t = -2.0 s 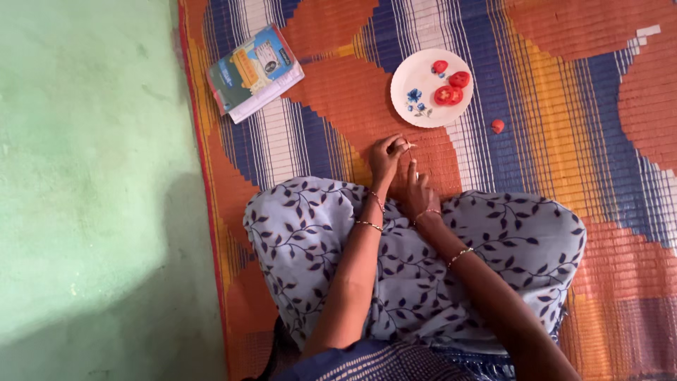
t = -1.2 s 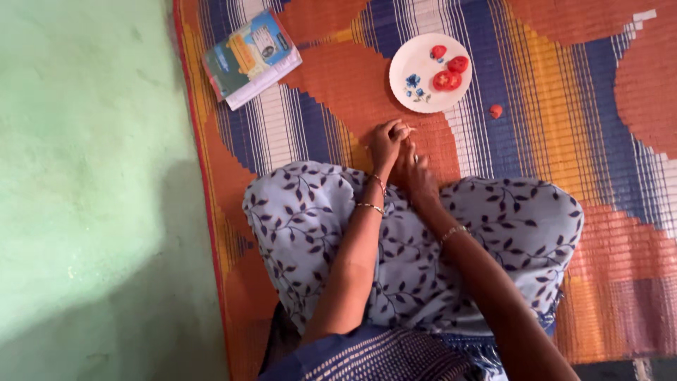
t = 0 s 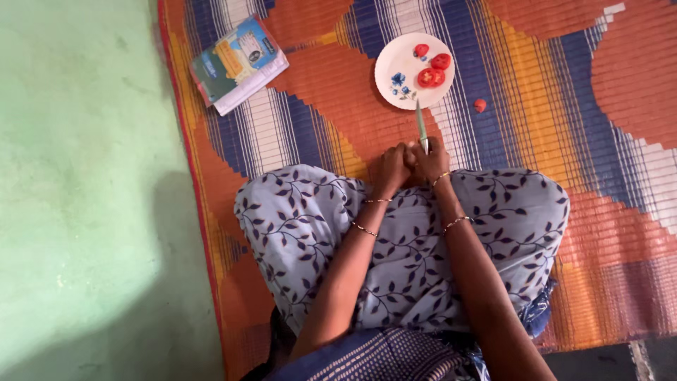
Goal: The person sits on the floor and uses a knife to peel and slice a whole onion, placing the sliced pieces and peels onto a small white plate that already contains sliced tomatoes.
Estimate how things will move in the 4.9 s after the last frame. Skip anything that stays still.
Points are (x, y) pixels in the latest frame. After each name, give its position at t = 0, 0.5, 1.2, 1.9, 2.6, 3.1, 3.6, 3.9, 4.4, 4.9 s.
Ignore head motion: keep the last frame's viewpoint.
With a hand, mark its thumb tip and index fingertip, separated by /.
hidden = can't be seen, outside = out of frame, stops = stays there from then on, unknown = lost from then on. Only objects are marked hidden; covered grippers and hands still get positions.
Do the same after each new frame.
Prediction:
small red onion: (408, 155) (401, 148) (394, 132) (400, 140) (387, 140) (385, 138) (387, 133) stops
small kitchen knife: (422, 128) (442, 126) (438, 116) (417, 120) (397, 134) (392, 134) (393, 129) stops
left hand: (407, 161)/(404, 153) (408, 150)/(405, 143) (399, 137)/(388, 117) (403, 144)/(403, 126) (395, 147)/(385, 131) (393, 146)/(385, 125) (391, 139)/(388, 124) stops
right hand: (414, 146)/(424, 145) (422, 140)/(429, 135) (425, 135)/(432, 131) (409, 141)/(418, 138) (405, 162)/(407, 133) (405, 166)/(400, 132) (402, 163)/(399, 130) (398, 164)/(402, 129) (407, 164)/(405, 130) (395, 158)/(399, 124)

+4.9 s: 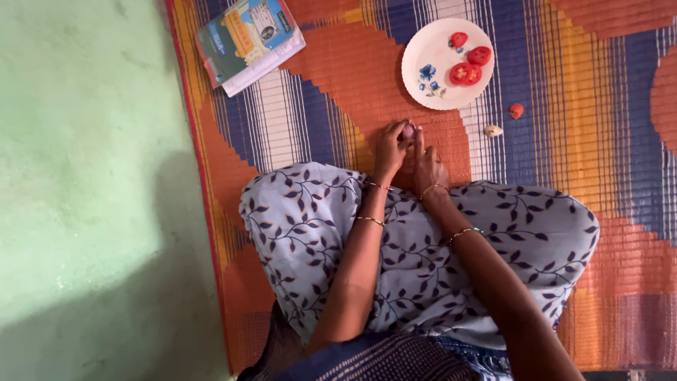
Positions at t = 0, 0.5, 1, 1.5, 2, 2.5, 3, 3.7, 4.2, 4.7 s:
small red onion: (407, 131) (412, 128) (412, 133) (416, 132) (423, 141) (421, 138) (427, 137) (429, 148) stops
small kitchen knife: (415, 129) (421, 131) (420, 135) (438, 122) (450, 129) (473, 135) (471, 122) (440, 136) stops
left hand: (411, 136)/(409, 119) (413, 134)/(410, 115) (414, 141)/(410, 121) (415, 145)/(415, 121) (425, 146)/(425, 126) (411, 139)/(421, 122) (419, 142)/(426, 125) (419, 154)/(430, 138) (421, 155)/(426, 141) (421, 155)/(423, 143)
right hand: (411, 162)/(420, 126) (414, 165)/(427, 127) (417, 161)/(425, 132) (433, 144)/(440, 132) (442, 143)/(448, 148) (466, 143)/(487, 131) (465, 141)/(458, 140) (419, 163)/(449, 161) (420, 163)/(448, 159) (421, 161)/(445, 156)

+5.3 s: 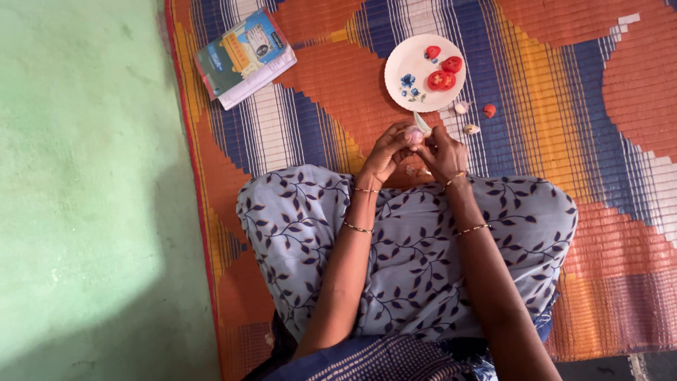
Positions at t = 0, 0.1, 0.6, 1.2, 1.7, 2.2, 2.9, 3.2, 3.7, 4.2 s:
small kitchen knife: (422, 125) (422, 126) (413, 139) (421, 127) (419, 126) (422, 126) (443, 112) (451, 119) (456, 126) (442, 124)
left hand: (407, 137)/(412, 126) (406, 136)/(412, 126) (396, 130)/(405, 123) (405, 132)/(408, 130) (401, 134)/(405, 132) (401, 133)/(400, 132) (420, 141)/(417, 116) stops
right hand: (411, 146)/(433, 143) (411, 146)/(432, 144) (419, 145)/(425, 151) (406, 152)/(432, 145) (404, 150)/(428, 147) (409, 146)/(427, 147) (436, 129)/(428, 133) (434, 132)/(432, 126) (422, 143)/(442, 130) (420, 149)/(440, 136)

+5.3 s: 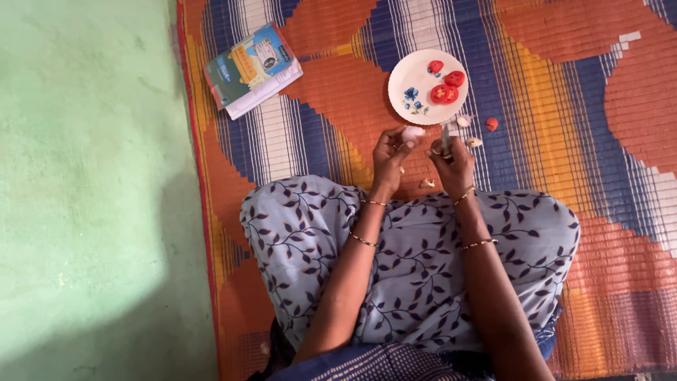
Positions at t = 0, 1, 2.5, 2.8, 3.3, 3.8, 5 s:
small red onion: (411, 134) (417, 142) (418, 148) (417, 147) (413, 149) (412, 146) (403, 140)
small kitchen knife: (446, 140) (428, 153) (432, 141) (433, 143) (421, 149) (440, 140) (435, 149)
left hand: (412, 143)/(405, 127) (413, 145)/(412, 134) (408, 147)/(415, 144) (408, 146)/(408, 146) (409, 144)/(410, 143) (401, 141)/(409, 135) (394, 141)/(400, 135)
right hand: (427, 152)/(439, 146) (417, 156)/(428, 148) (413, 160)/(431, 143) (418, 155)/(430, 150) (415, 160)/(426, 150) (428, 160)/(438, 140) (424, 171)/(432, 163)

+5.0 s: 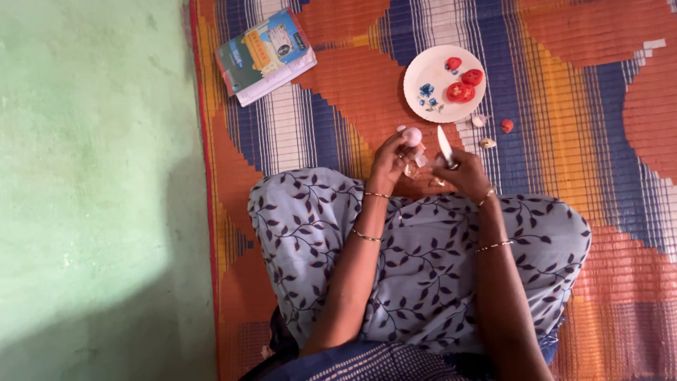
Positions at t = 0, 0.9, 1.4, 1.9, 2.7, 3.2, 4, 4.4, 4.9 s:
small red onion: (411, 137) (344, 94) (336, 103) (343, 108) (348, 107) (351, 111) (353, 116) stops
small kitchen knife: (445, 147) (419, 156) (407, 160) (450, 145) (484, 129) (445, 139) (536, 133) (473, 139) (456, 126)
small tomato end piece: (507, 126) (507, 126) (507, 126) (507, 126) (507, 126) (507, 126) (524, 120) (524, 117) hidden
onion peels: (482, 133) (482, 133) (482, 133) (475, 132) (489, 132) (493, 147) (533, 106) (523, 109) (523, 109)
left hand: (403, 137)/(409, 131) (338, 94)/(341, 90) (331, 102)/(332, 98) (340, 105)/(340, 100) (348, 107)/(347, 101) (352, 110)/(348, 104) (355, 113)/(353, 107) stops
right hand: (433, 169)/(441, 161) (401, 214)/(394, 207) (425, 180)/(420, 170) (447, 168)/(457, 165) (483, 149)/(492, 147) (449, 156)/(453, 147) (545, 148)/(548, 146) (484, 149)/(485, 152) (469, 144)/(469, 142)

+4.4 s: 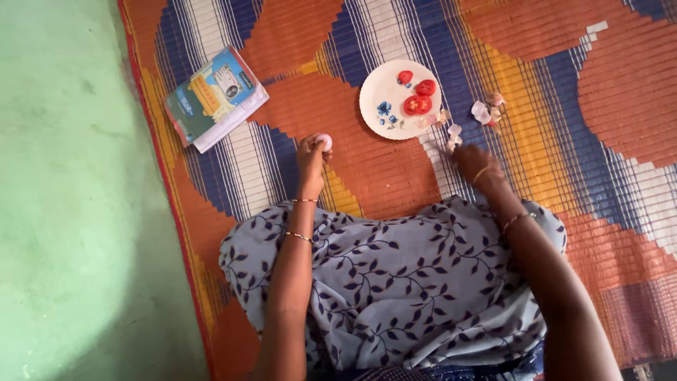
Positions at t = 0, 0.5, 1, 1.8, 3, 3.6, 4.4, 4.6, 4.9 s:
small red onion: (323, 143) (324, 144) (318, 144) (321, 154) hidden hidden (371, 156) (376, 161) (376, 151)
small kitchen knife: (445, 149) (426, 140) (417, 168) hidden (434, 150) (443, 156) (411, 163) (416, 156) (418, 151)
white floral plate with tomato slices: (400, 99) (400, 99) (400, 99) (400, 99) (405, 116) (395, 132) (396, 137) stops
left hand: (323, 140)/(320, 133) (323, 143)/(320, 136) (318, 142)/(314, 137) (317, 152)/(321, 143) (380, 142)/(381, 152) (379, 162)/(380, 170) (380, 159)/(379, 159) (378, 150)/(379, 145) (368, 146)/(380, 142)
right hand: (458, 159)/(460, 160) (442, 158)/(442, 154) (433, 176)/(431, 174) (517, 203)/(505, 200) (441, 164)/(442, 149) (453, 176)/(446, 162) (427, 177)/(422, 165) (429, 172)/(428, 158) (430, 169)/(431, 155)

